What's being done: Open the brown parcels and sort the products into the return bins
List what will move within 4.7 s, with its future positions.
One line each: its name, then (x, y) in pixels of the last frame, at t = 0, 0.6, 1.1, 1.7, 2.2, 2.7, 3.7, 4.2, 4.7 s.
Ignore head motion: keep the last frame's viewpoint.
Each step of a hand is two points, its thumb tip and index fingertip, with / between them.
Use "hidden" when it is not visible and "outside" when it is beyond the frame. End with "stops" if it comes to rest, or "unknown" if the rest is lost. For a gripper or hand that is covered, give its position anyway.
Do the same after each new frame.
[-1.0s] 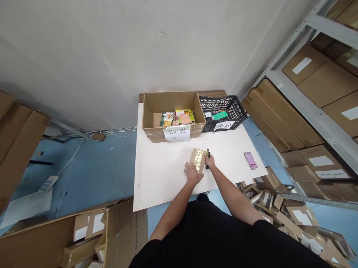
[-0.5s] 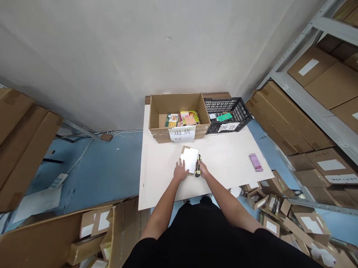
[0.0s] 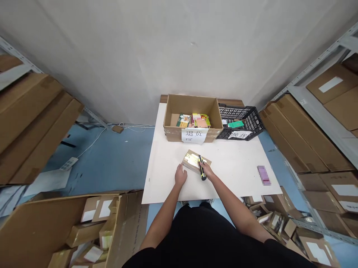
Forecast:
small taped brown cardboard parcel: (196, 162) (199, 160) (198, 160) (199, 160) (201, 159) (208, 159) (212, 160) (212, 159) (215, 161)
black and yellow utility knife: (205, 165) (205, 159) (201, 158) (202, 160) (214, 177) (220, 162) (231, 165) (235, 170) (229, 160)
left hand: (186, 171)/(182, 163) (197, 165)/(194, 151) (199, 164)/(195, 151) (198, 165)/(195, 151) (197, 164)/(194, 150) (208, 166)/(198, 156) (214, 166)/(214, 160) (214, 166)/(215, 160) (214, 165)/(207, 160)

